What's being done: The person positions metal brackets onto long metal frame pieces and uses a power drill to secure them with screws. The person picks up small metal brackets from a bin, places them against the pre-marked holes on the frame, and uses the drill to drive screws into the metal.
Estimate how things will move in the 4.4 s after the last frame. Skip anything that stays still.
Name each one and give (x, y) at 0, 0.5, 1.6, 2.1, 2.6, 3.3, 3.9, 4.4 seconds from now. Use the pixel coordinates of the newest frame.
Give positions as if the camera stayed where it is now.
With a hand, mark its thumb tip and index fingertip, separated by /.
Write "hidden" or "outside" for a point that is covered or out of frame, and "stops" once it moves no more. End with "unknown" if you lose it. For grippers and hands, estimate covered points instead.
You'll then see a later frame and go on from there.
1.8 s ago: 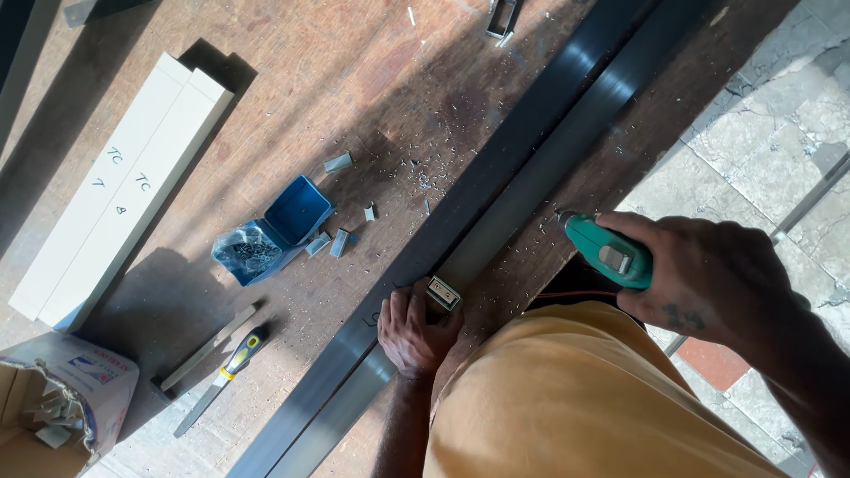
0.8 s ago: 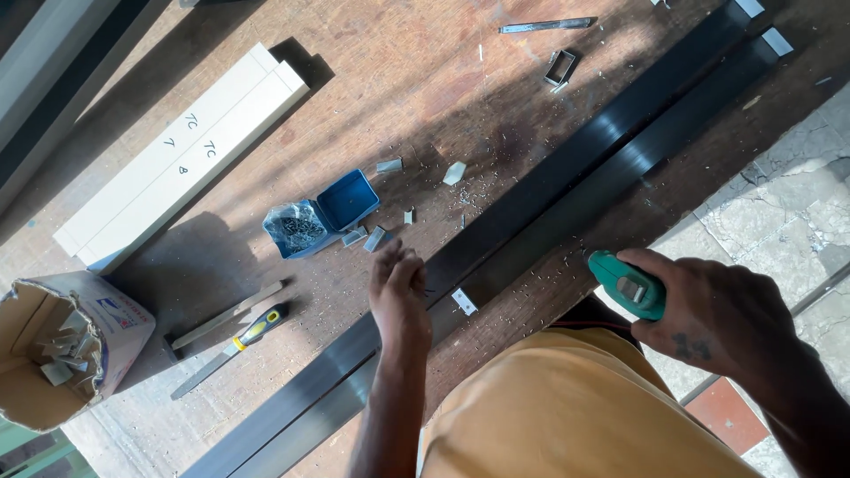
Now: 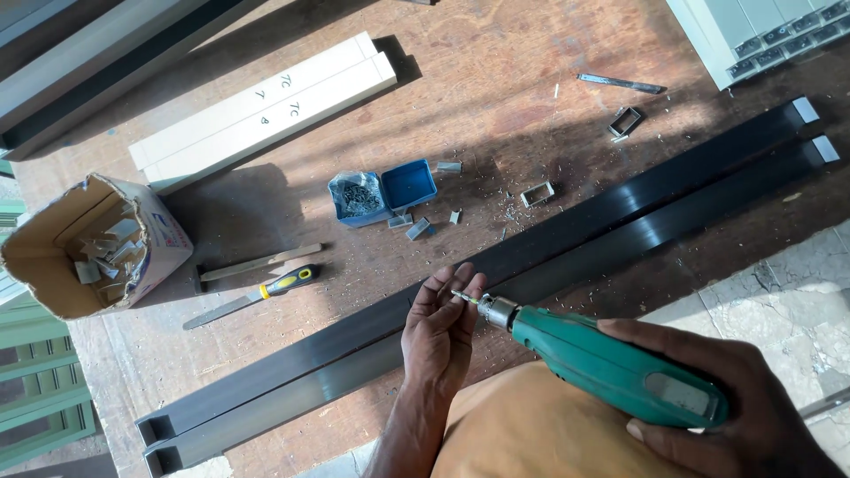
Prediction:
green power drill: (611, 368) (614, 364) (609, 360) (614, 359) (626, 349) (632, 344) (618, 355) (623, 357)
small silver metal bracket: (418, 228) (418, 228) (418, 228) (418, 228) (427, 232) (470, 275) stops
small metal screw: (456, 292) (469, 284) (462, 286) (469, 287) (485, 256) (496, 249) (497, 250) (507, 247)
left hand: (452, 299)/(449, 273) (437, 298)/(442, 279) (443, 285)/(451, 278) (451, 285)/(460, 280) (432, 242)/(417, 244) (470, 298)/(465, 254) (476, 292)/(464, 266) (479, 293)/(466, 266)
right hand: (653, 437)/(621, 335) (641, 427)/(623, 329) (633, 420)/(617, 326) (636, 420)/(621, 327) (638, 409)/(640, 319) (644, 402)/(651, 313) (627, 416)/(640, 323) (628, 417)/(643, 329)

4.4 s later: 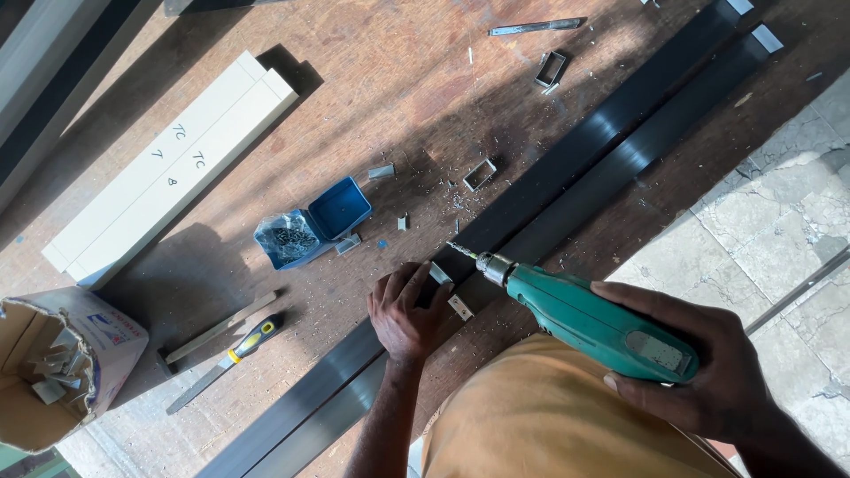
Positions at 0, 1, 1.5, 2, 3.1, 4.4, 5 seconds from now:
green power drill: (596, 323) (569, 315) (510, 307) (492, 310) (485, 284) (572, 298) (571, 306)
small silver metal bracket: (441, 275) (435, 274) (422, 274) (415, 266) (399, 261) (427, 276) (427, 276)
small metal screw: (453, 244) (444, 253) (427, 274) (426, 269) hidden hidden hidden
left hand: (448, 288)/(426, 265) (449, 286)/(427, 266) (447, 284)/(429, 264) (447, 282)/(430, 261) (431, 271)/(416, 256) (271, 244)/(277, 247) (361, 261)/(356, 241)
right hand: (617, 383)/(608, 288) (592, 370)/(573, 279) (533, 353)/(500, 268) (520, 351)/(478, 274) (514, 335)/(472, 250) (595, 352)/(578, 258) (599, 366)/(574, 268)

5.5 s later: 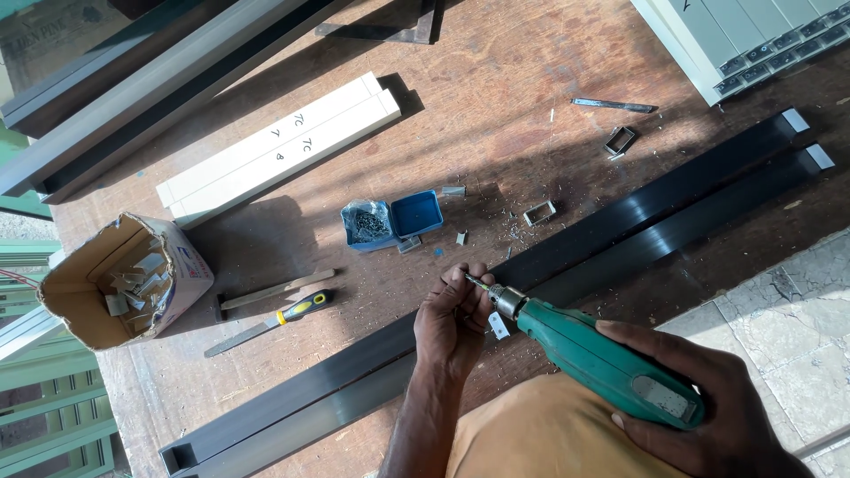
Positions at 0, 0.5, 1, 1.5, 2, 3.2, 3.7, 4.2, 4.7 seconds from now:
green power drill: (606, 361) (608, 359) (613, 347) (608, 352) (565, 352) (536, 348) (529, 339) (573, 337) (675, 346)
small silver metal bracket: (484, 290) (484, 290) (484, 290) (484, 290) (477, 295) (479, 287) (484, 291) (483, 293) (511, 286)
long dark metal frame piece: (499, 323) (499, 323) (499, 323) (499, 323) (499, 323) (499, 323) (499, 323) (499, 323) (520, 318)
small metal screw: (471, 279) (477, 279) (478, 257) (480, 269) (483, 305) (481, 297) hidden hidden hidden
left hand: (453, 273)/(463, 269) (455, 265)/(470, 265) (424, 241)/(434, 237) (407, 231)/(397, 220) (491, 317)/(474, 283) (487, 306)/(475, 276) (489, 308)/(477, 277) (490, 310)/(474, 280) (488, 355)/(465, 284)
right hand: (621, 422)/(610, 328) (622, 418)/(613, 325) (623, 409)/(623, 318) (618, 409)/(614, 320) (582, 404)/(566, 318) (554, 385)/(527, 311) (550, 383)/(519, 303) (593, 387)/(561, 300) (679, 401)/(671, 323)

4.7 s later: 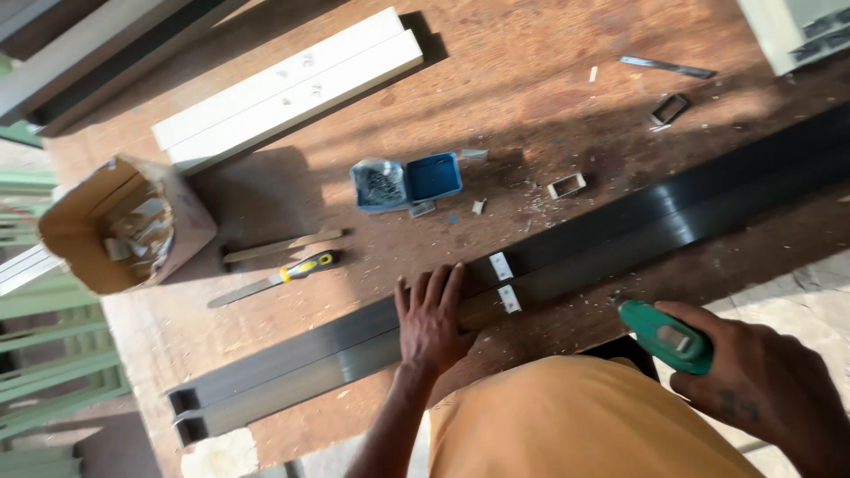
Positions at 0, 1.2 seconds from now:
green power drill: (667, 337) (610, 324)
small silver metal bracket: (501, 266) (467, 243)
long dark metal frame piece with handwritten marks: (501, 267) (468, 243)
long dark metal frame piece: (509, 299) (477, 279)
left hand: (474, 335)/(452, 262) (408, 323)/(379, 257)
right hand: (666, 393)/(664, 312) (610, 378)/(616, 294)

